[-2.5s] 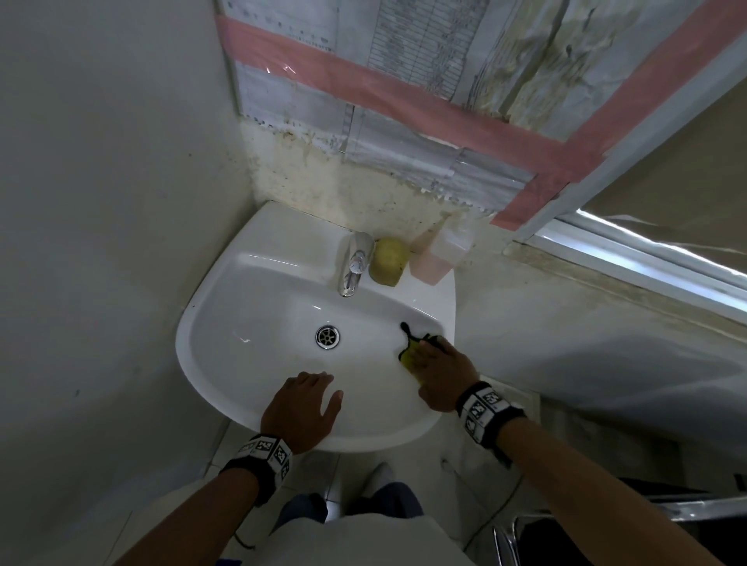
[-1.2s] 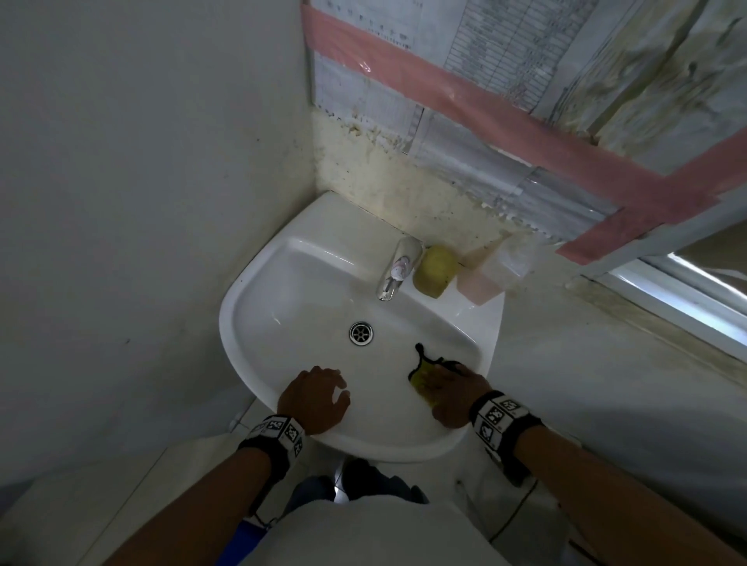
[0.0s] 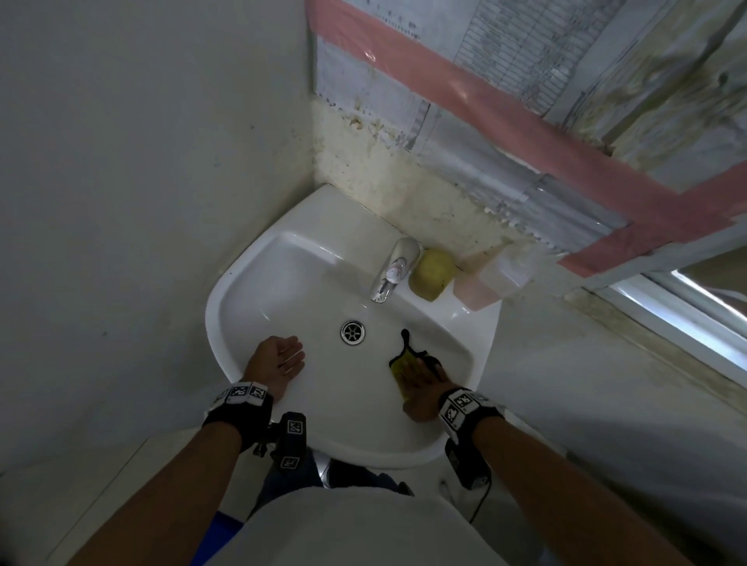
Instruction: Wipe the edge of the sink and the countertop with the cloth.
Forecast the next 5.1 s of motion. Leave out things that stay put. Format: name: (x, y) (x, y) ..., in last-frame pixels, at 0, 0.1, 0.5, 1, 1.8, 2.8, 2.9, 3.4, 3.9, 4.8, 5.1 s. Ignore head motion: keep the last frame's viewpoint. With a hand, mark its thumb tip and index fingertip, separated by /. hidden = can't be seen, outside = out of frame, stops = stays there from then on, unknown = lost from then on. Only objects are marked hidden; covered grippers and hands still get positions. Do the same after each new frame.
yellow cloth with black trim: (409, 366) (408, 368) (403, 374) (401, 379) (374, 339) (362, 324) (357, 323) (373, 338) (379, 375) (375, 424) (369, 429)
right hand: (406, 404)/(399, 372) (410, 401)/(400, 369) (410, 411)/(391, 371) (408, 415)/(392, 381) (377, 374)/(360, 337) (362, 353)/(353, 324) (350, 352)/(348, 328) (377, 362)/(361, 321) (376, 403)/(384, 370) (366, 430)/(379, 429) (355, 428)/(390, 456)

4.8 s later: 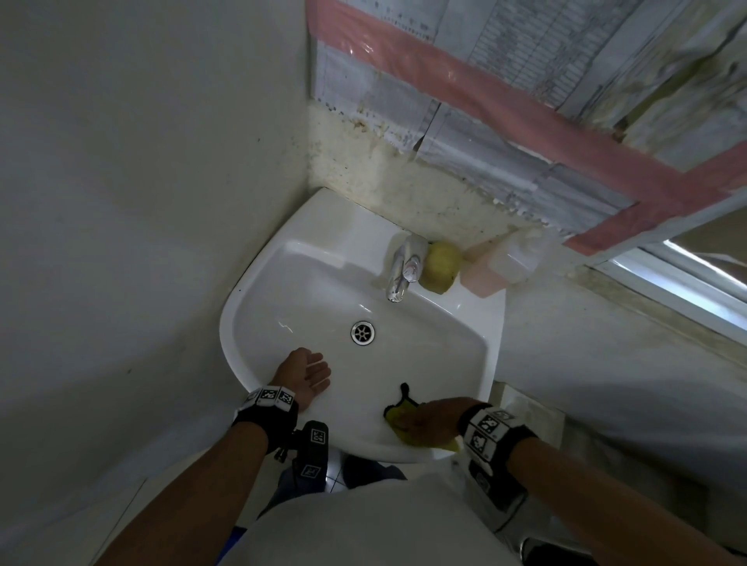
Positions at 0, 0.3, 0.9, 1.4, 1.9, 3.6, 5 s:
yellow cloth with black trim: (406, 420) (404, 427) (388, 418) (386, 413) (370, 411) (349, 395) (344, 385)
left hand: (311, 354)/(326, 358) (313, 354)/(327, 357) (313, 354)/(326, 358) (311, 354)/(326, 358) (314, 354)/(327, 359) (311, 345)/(316, 354) (330, 441)/(304, 373)
right hand: (400, 428)/(408, 425) (392, 428)/(426, 449) (382, 427)/(385, 429) (412, 438)/(416, 434) (371, 418)/(374, 416) (349, 401)/(352, 397) (350, 395)/(349, 380)

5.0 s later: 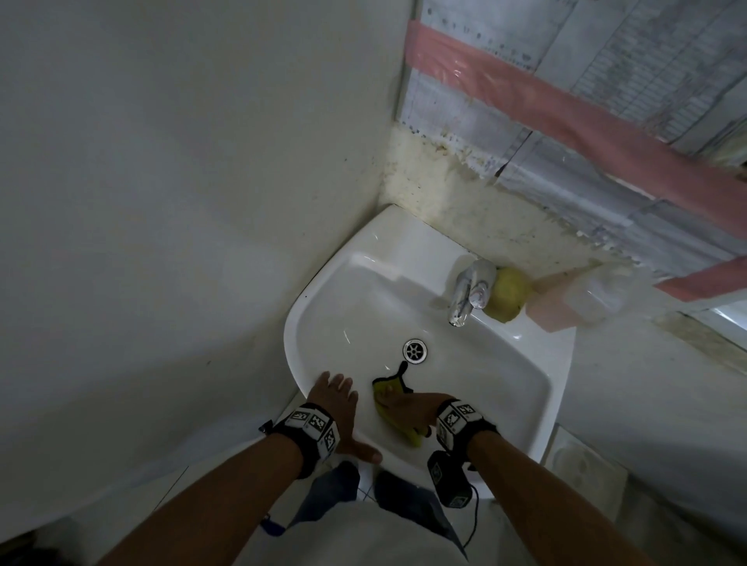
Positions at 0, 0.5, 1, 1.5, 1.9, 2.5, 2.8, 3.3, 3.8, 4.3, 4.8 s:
yellow cloth with black trim: (392, 403) (385, 389) (379, 378) (388, 427) (380, 407) (355, 392) (374, 404) (358, 387) (338, 366) (333, 375) (333, 368)

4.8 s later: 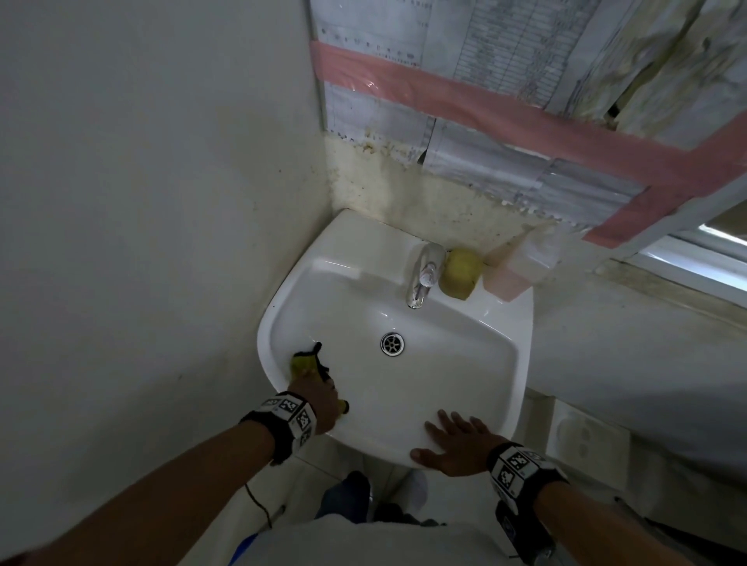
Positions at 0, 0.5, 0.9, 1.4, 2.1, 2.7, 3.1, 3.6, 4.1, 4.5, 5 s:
yellow cloth with black trim: (312, 371) (322, 383) (302, 353) (330, 385) (346, 387) (396, 405) (362, 375) (360, 365) (389, 367) (398, 359) (395, 344)
left hand: (322, 412)/(334, 394) (344, 425)/(343, 405) (316, 397)/(324, 373) (358, 411)/(348, 397) (368, 408)/(363, 397) (395, 410)/(387, 387) (372, 404)/(380, 377) (371, 392)/(376, 370) (403, 392)/(398, 367) (414, 388)/(412, 362) (400, 372)/(405, 341)

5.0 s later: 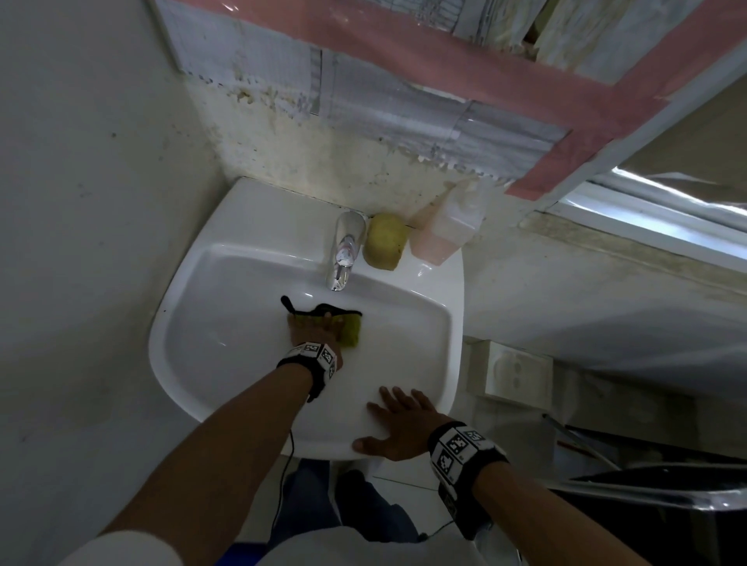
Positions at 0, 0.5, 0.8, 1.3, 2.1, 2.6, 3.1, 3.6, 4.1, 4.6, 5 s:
yellow cloth with black trim: (327, 326) (324, 365) (336, 387) (338, 418) (300, 420) (257, 402) (215, 382) (199, 361) (197, 342) (207, 337) (209, 325)
left hand: (335, 355)/(338, 320) (337, 396)/(331, 364) (349, 401)/(335, 395) (329, 425)/(327, 424) (205, 405)/(206, 400) (186, 383)/(199, 405) (188, 385)/(205, 408) (186, 383)/(204, 409) (186, 383)/(200, 411) (192, 389)/(196, 415) (221, 376)/(214, 376)
right hand: (357, 443)/(373, 398) (357, 444)/(371, 399) (358, 437)/(371, 400) (339, 428)/(331, 407) (292, 425)/(289, 411) (251, 401)/(250, 386) (208, 381)/(204, 374) (197, 362)/(191, 352) (205, 350)/(206, 327) (207, 363)/(221, 335) (216, 356)/(220, 336)

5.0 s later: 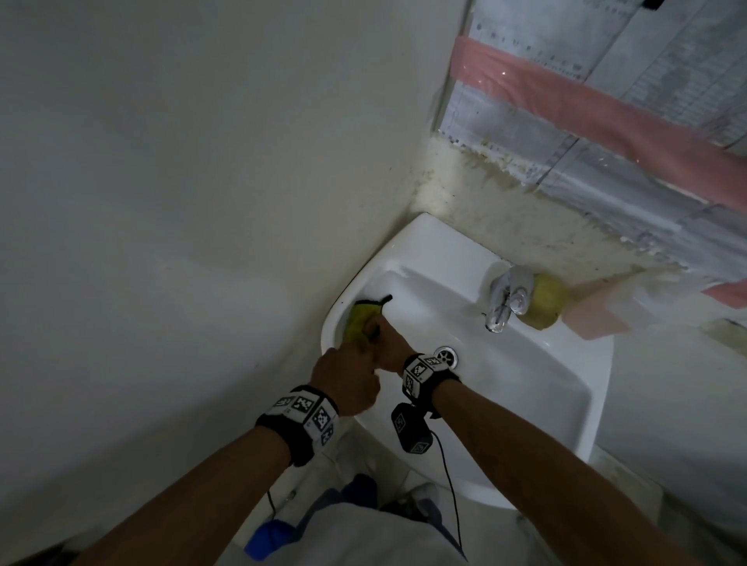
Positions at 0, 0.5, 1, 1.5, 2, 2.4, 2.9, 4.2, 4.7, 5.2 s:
yellow cloth with black trim: (361, 324) (370, 332) (377, 326) (382, 298) (410, 313) (449, 343) (443, 350) (443, 359) (442, 356) (465, 356)
left hand: (375, 372)/(366, 369) (360, 429)/(361, 395) (360, 431)/(356, 393) (360, 432)/(356, 394) (359, 429)/(356, 392) (361, 430)/(359, 392) (364, 431)/(360, 390) stops
right hand: (360, 352)/(365, 337) (356, 344)/(375, 321) (371, 333)/(385, 314) (378, 307)/(387, 296) (406, 322)/(414, 311) (446, 353)/(456, 339) (438, 369)/(445, 343) (461, 379)/(446, 357) (451, 376)/(446, 360) (477, 371)/(479, 353)

